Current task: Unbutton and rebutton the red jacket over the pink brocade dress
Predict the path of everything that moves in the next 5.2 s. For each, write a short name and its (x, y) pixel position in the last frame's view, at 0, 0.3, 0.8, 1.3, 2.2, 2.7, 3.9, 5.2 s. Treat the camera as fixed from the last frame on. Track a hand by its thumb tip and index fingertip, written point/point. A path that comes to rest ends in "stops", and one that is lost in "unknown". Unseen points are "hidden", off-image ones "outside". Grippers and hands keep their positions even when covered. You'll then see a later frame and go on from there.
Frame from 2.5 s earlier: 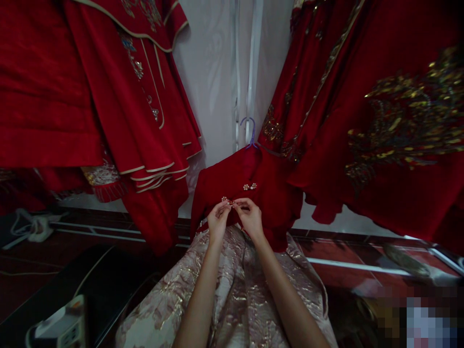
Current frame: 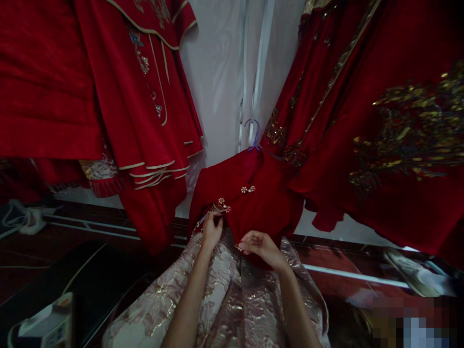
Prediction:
left hand: (222, 219)/(221, 215) (222, 219)/(222, 209) (223, 217)/(219, 212) (218, 218)/(218, 215) (237, 231)/(236, 227) (237, 232)/(238, 230) (235, 238)/(235, 232) (238, 232)/(236, 230)
right hand: (242, 245)/(242, 243) (244, 245)/(243, 243) (243, 243)/(243, 241) (248, 229)/(248, 226) (242, 227)/(240, 225) (242, 230)/(241, 227) (251, 230)/(251, 229) (242, 236)/(244, 232)

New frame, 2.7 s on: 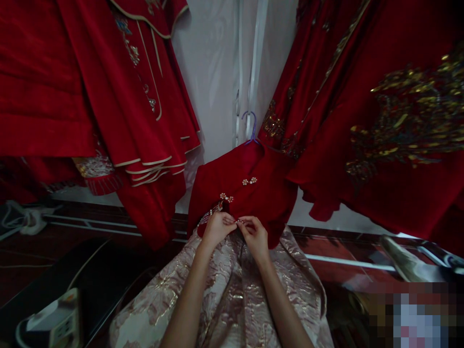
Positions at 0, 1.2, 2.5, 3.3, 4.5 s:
red jacket with flower buttons: (244, 189) (244, 188) (245, 189) (246, 191) (255, 190)
left hand: (236, 225)/(236, 223) (234, 230)/(234, 225) (237, 225)/(234, 223) (231, 198)/(230, 196) (255, 184)/(254, 184)
right hand: (241, 222)/(240, 220) (249, 222)/(249, 222) (241, 229)/(243, 224) (246, 234)/(247, 234) (272, 203)/(272, 200)

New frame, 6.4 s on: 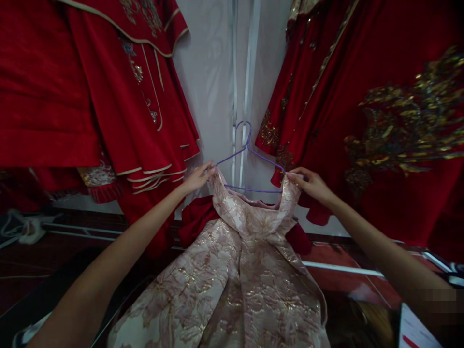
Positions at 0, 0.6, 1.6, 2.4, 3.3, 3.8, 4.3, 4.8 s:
red jacket with flower buttons: (199, 218) (199, 218) (199, 218) (199, 218) (199, 218) (199, 219) (196, 215) (215, 196)
left hand: (213, 170)/(213, 162) (201, 189)/(193, 196) (241, 197)/(240, 201) (196, 184)/(193, 185) (216, 171)/(216, 170) (196, 215)/(191, 215) (192, 204)/(196, 201) (234, 154)/(232, 159)
right hand: (289, 175)/(288, 175) (308, 189)/(309, 190) (313, 178)/(314, 180) (288, 165)/(289, 168) (290, 165)/(292, 167) (289, 165)/(291, 169) (289, 165)/(292, 169) (290, 167)/(295, 170)

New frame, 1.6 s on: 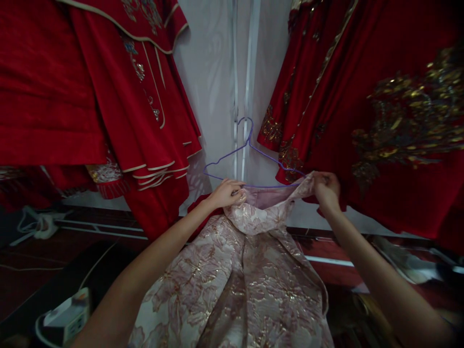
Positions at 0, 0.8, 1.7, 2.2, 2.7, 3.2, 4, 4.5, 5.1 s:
red jacket with flower buttons: (199, 211) (199, 211) (199, 211) (203, 215) (201, 210) (220, 192) (222, 188) (222, 184) (236, 180)
pink brocade dress: (241, 268) (245, 268) (245, 267) (247, 264) (247, 269) (251, 265) (237, 263) stops
left hand: (244, 193)/(243, 197) (200, 180)/(197, 182) (220, 167)/(219, 167) (200, 211)/(195, 211) (197, 200)/(200, 197) (237, 150)/(235, 155) stops
right hand: (317, 173)/(318, 175) (291, 160)/(293, 163) (294, 160)/(296, 163) (292, 160)/(295, 164) (293, 160)/(296, 164) (294, 162)/(299, 165) (264, 174)/(262, 178) (258, 179)/(251, 178) (276, 160)/(276, 160)

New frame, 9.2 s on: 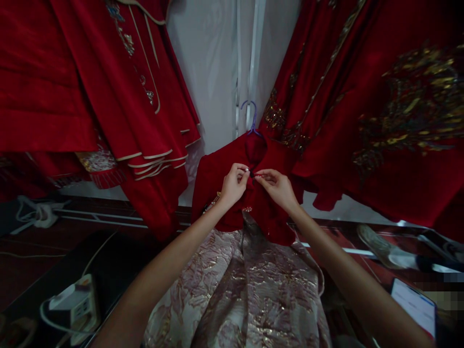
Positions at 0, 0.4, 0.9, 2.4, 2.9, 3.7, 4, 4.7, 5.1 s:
left hand: (248, 173)/(248, 171) (249, 177)/(250, 174) (253, 180)/(253, 176) (253, 179)/(256, 177) (251, 179)/(255, 179) (253, 178)/(258, 176) (254, 179)/(257, 177) (253, 190)/(252, 187) (242, 193)/(259, 196)
right hand: (257, 178)/(257, 175) (255, 181)/(256, 176) (258, 177)/(257, 175) (260, 178)/(257, 174) (258, 179)/(256, 175) (258, 179)/(258, 176) (258, 177)/(260, 171) (255, 204)/(259, 201) (265, 211)/(260, 197)

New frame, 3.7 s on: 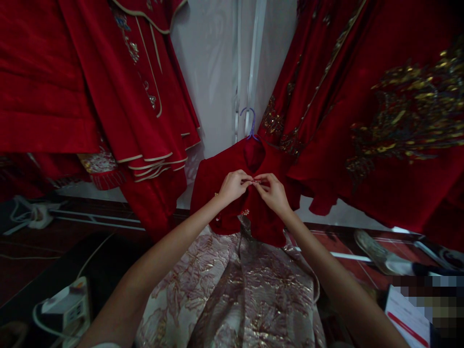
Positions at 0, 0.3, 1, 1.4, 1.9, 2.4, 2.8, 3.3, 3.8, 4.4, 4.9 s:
left hand: (251, 182)/(256, 180) (252, 183)/(255, 181) (250, 194)/(250, 191) (240, 197)/(256, 200) (233, 205)/(235, 205) (224, 198)/(222, 193) (225, 196)/(224, 192) (220, 205)/(219, 201) (224, 224)/(226, 219) (231, 223)/(229, 218) (229, 224)/(228, 220)
right hand: (256, 183)/(255, 180) (255, 181)/(257, 176) (252, 208)/(256, 205) (262, 214)/(257, 201) (235, 206)/(238, 204) (229, 193)/(229, 192) (230, 193)/(229, 192) (241, 202)/(238, 200) (242, 223)/(245, 223) (235, 221)/(237, 221) (233, 219)/(234, 219)

